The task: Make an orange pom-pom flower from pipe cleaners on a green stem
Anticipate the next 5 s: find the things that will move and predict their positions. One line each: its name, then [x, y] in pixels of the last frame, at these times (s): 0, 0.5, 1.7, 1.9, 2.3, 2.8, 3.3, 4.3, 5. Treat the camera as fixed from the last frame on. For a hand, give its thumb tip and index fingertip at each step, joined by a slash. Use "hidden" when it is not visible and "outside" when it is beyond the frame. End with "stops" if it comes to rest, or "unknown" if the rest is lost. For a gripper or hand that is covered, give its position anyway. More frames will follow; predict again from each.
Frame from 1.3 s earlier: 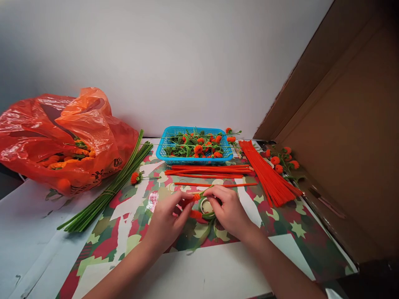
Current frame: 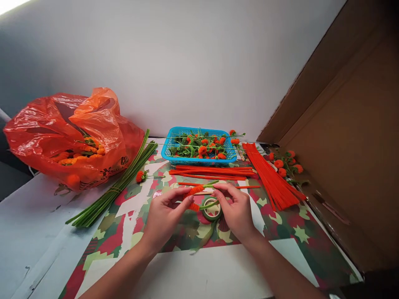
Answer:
orange pipe-cleaner flower on green stem: [196, 196] [197, 198] [193, 194] [193, 194] [191, 197] [192, 198] [191, 201] [195, 210] [193, 236]
left hand: [195, 196]/[194, 191] [198, 201]/[197, 191] [189, 188]/[193, 190] [188, 187]/[193, 188] [182, 184]/[183, 186] [173, 180]/[174, 180] [150, 171]/[153, 172] [200, 212]/[205, 205] [206, 215]/[204, 237]
right hand: [216, 191]/[212, 187] [214, 191]/[211, 192] [215, 189]/[210, 189] [213, 193]/[209, 197] [211, 203]/[218, 215] [212, 206]/[219, 216] [210, 208]/[218, 219] [211, 204]/[219, 214] [205, 200]/[208, 213]

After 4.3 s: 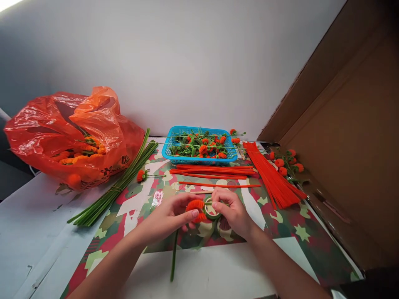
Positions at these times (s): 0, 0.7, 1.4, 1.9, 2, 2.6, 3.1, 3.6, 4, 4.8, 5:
orange pipe-cleaner flower on green stem: [196, 209] [194, 235] [200, 212] [203, 219] [202, 221] [205, 216] [204, 215] [205, 210] [208, 202] [197, 193] [196, 197]
left hand: [201, 211]/[206, 204] [207, 213]/[205, 235] [205, 203]/[209, 208] [202, 210]/[204, 197] [201, 207]/[204, 195] [190, 189]/[189, 182] [176, 183]/[179, 176] [176, 180]/[180, 174] [211, 210]/[205, 194] [196, 193]/[192, 189] [199, 195]/[197, 190]
right hand: [212, 203]/[220, 213] [206, 199]/[210, 211] [217, 186]/[219, 199] [210, 203]/[206, 196] [198, 217]/[198, 209] [198, 210]/[202, 212] [197, 210]/[202, 212] [202, 202]/[202, 206] [209, 193]/[207, 196] [206, 198]/[208, 211] [205, 201]/[209, 215]

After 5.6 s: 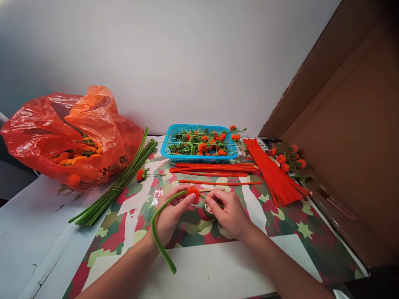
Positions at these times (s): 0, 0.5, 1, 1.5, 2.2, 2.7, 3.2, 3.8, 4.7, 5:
orange pipe-cleaner flower on green stem: [193, 194] [197, 198] [195, 204] [185, 203] [192, 202] [197, 200] stops
left hand: [198, 194]/[194, 188] [192, 188]/[192, 204] [190, 187]/[186, 204] [184, 184]/[178, 200] [183, 180]/[176, 197] [183, 186]/[189, 196] [199, 200]/[198, 196] [201, 201]/[202, 195] [194, 191]/[193, 196] [206, 204]/[203, 198]
right hand: [207, 198]/[208, 210] [208, 197]/[210, 208] [201, 207]/[211, 225] [207, 203]/[205, 224] [202, 207]/[213, 223] [206, 206]/[216, 221] [205, 206]/[215, 222] [204, 206]/[213, 221] [204, 201]/[212, 217] [202, 206]/[213, 219]

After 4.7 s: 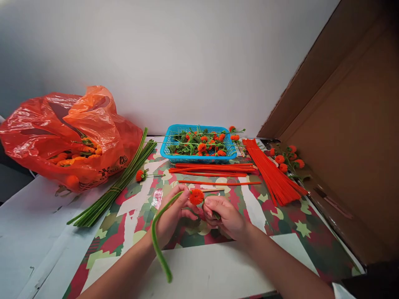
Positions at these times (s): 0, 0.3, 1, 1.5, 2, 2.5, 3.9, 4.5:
orange pipe-cleaner flower on green stem: [196, 197] [195, 200] [195, 200] [195, 200] [197, 196] [196, 196] [196, 197] [198, 210]
left hand: [194, 192]/[193, 196] [206, 204]/[203, 199] [192, 190]/[190, 204] [186, 187]/[177, 207] [174, 180]/[197, 186] [197, 197]/[196, 199] [202, 200]/[203, 192] [206, 213]/[206, 223]
right hand: [205, 202]/[212, 217] [202, 206]/[214, 219] [206, 205]/[218, 217] [209, 205]/[222, 217] [209, 206]/[212, 219] [211, 200]/[205, 204] [204, 202]/[205, 205] [205, 210]/[203, 216]

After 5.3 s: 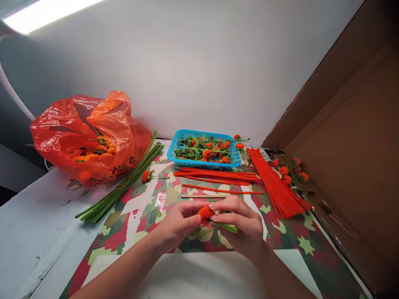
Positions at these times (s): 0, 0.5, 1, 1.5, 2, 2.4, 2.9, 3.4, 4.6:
orange pipe-cleaner flower on green stem: [205, 213] [202, 214] [200, 224] [197, 214] [194, 214] [196, 213] [199, 216] [199, 208] [203, 224]
left hand: [206, 218]/[214, 210] [202, 222]/[205, 204] [204, 210]/[205, 224] [197, 196]/[194, 214] [204, 201]/[199, 214] [202, 197]/[198, 215] [202, 200]/[199, 216] [197, 201]/[201, 207] [205, 231]/[209, 219]
right hand: [217, 222]/[210, 223] [216, 229]/[208, 224] [212, 224]/[204, 227] [203, 218]/[200, 220] [206, 221]/[201, 216] [198, 221]/[199, 215] [202, 216]/[206, 225] [206, 211]/[209, 225] [208, 220]/[206, 230]

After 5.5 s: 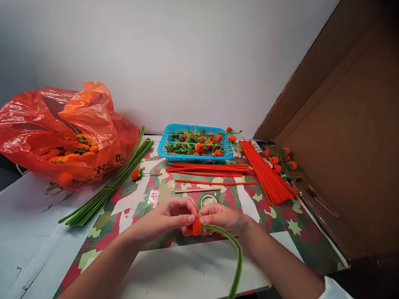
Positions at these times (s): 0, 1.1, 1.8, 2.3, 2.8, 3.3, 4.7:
orange pipe-cleaner flower on green stem: [195, 226] [197, 203] [198, 200] [205, 208] [197, 198] [200, 202] [203, 208]
left hand: [198, 217]/[195, 223] [199, 207]/[200, 199] [202, 204]/[203, 195] [190, 212]/[205, 206] [197, 198]/[198, 196] [199, 209]/[200, 218] [208, 210]/[207, 209]
right hand: [200, 223]/[201, 229] [198, 203]/[205, 216] [200, 203]/[205, 217] [200, 208]/[202, 210] [199, 216]/[201, 205] [206, 192]/[207, 197] [208, 197]/[206, 199]

